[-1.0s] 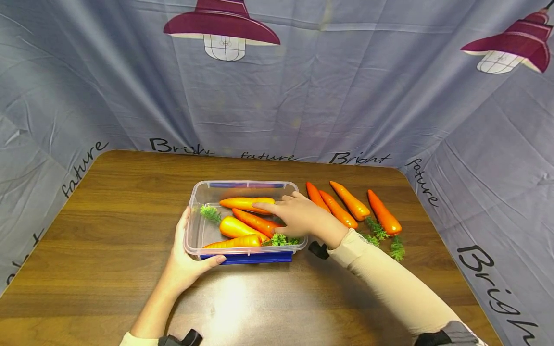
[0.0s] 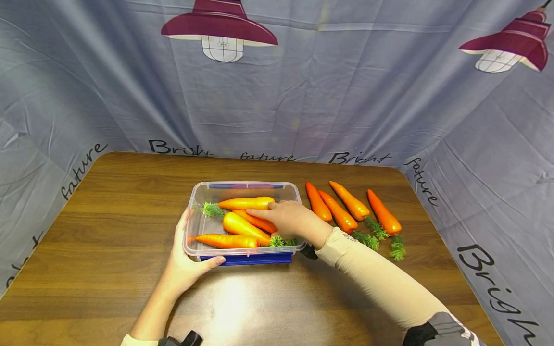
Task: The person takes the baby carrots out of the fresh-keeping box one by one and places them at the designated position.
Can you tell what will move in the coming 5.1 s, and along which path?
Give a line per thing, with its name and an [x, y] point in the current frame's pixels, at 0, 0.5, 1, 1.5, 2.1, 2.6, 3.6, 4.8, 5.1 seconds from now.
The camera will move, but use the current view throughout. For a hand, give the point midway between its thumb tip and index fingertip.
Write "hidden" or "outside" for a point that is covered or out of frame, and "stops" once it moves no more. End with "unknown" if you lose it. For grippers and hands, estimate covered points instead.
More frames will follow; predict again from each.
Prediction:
orange carrot with green leaves: [261, 223] [262, 215] [276, 206] [322, 210] [338, 244] [334, 251] [333, 252] [334, 252] [335, 262]
right hand: [265, 223] [262, 216] [274, 203] [318, 202] [333, 237] [329, 245] [329, 248] [326, 245] [325, 225]

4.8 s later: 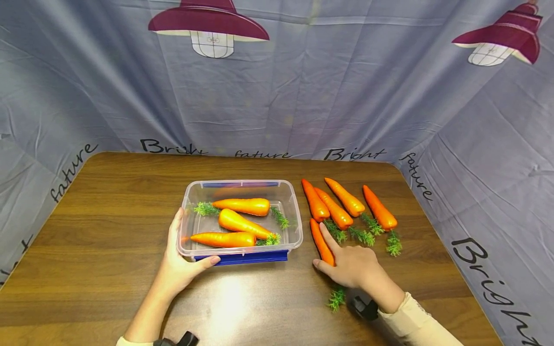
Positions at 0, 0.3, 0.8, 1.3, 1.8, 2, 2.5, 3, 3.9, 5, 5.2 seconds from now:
orange carrot with green leaves: [223, 239] [223, 239] [223, 239] [223, 239] [223, 239] [221, 239] [221, 239] [222, 238] [222, 237] [229, 219] [236, 211]
right hand: [321, 243] [320, 222] [267, 210] [241, 227] [236, 236] [234, 236] [231, 234] [227, 234] [219, 234] [226, 216] [233, 209]

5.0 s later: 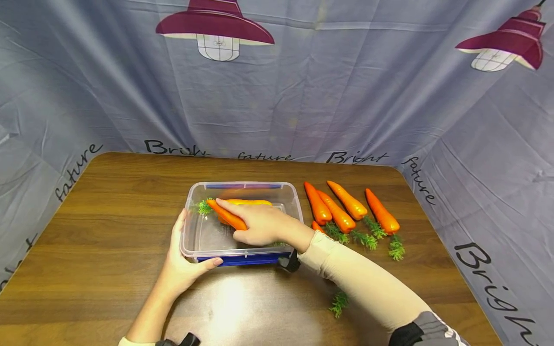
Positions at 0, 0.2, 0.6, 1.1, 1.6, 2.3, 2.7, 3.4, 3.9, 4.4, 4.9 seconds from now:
orange carrot with green leaves: [232, 220] [240, 213] [266, 209] [321, 231] [358, 258] [361, 267] [359, 266] [356, 262] [357, 261] [352, 264] [352, 264]
right hand: [229, 218] [237, 210] [261, 204] [315, 223] [352, 251] [356, 260] [354, 255] [353, 252] [356, 247] [339, 231] [294, 207]

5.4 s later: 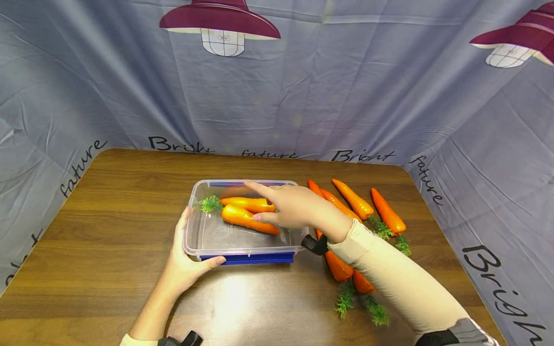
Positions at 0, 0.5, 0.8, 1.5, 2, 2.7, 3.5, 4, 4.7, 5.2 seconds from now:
yellow-orange carrot with green leaves: [248, 219] [248, 219] [246, 219] [244, 220] [242, 220] [247, 206] [300, 214] [377, 245] [401, 267] [392, 267]
right hand: [254, 202] [242, 214] [241, 218] [241, 220] [239, 218] [241, 206] [293, 208] [369, 236] [393, 257] [385, 257]

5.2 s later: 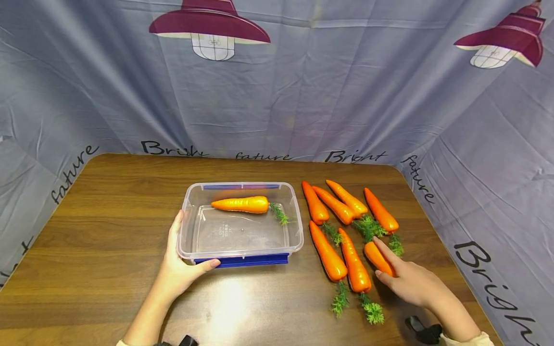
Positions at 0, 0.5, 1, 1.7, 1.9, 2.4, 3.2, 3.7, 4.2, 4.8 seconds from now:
orange carrot with green leaves: [243, 205] [243, 205] [243, 205] [243, 205] [243, 205] [243, 205] [239, 205] [237, 209] [236, 211] [233, 212]
right hand: [378, 256] [376, 252] [377, 248] [369, 218] [342, 203] [274, 190] [244, 208] [240, 213] [237, 214] [231, 210]

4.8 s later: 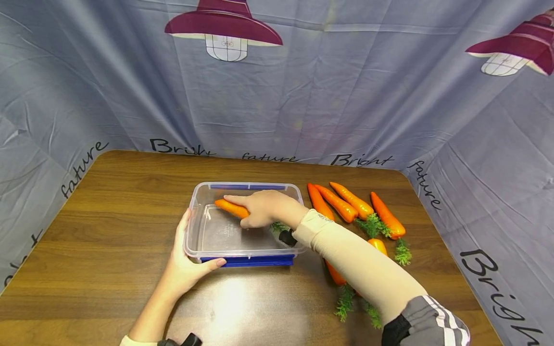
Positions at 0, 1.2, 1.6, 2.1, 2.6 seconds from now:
orange carrot with green leaves: [241, 211] [385, 246] [410, 262] [418, 271] [410, 268]
right hand: [237, 210] [380, 243] [408, 261] [415, 267] [408, 263]

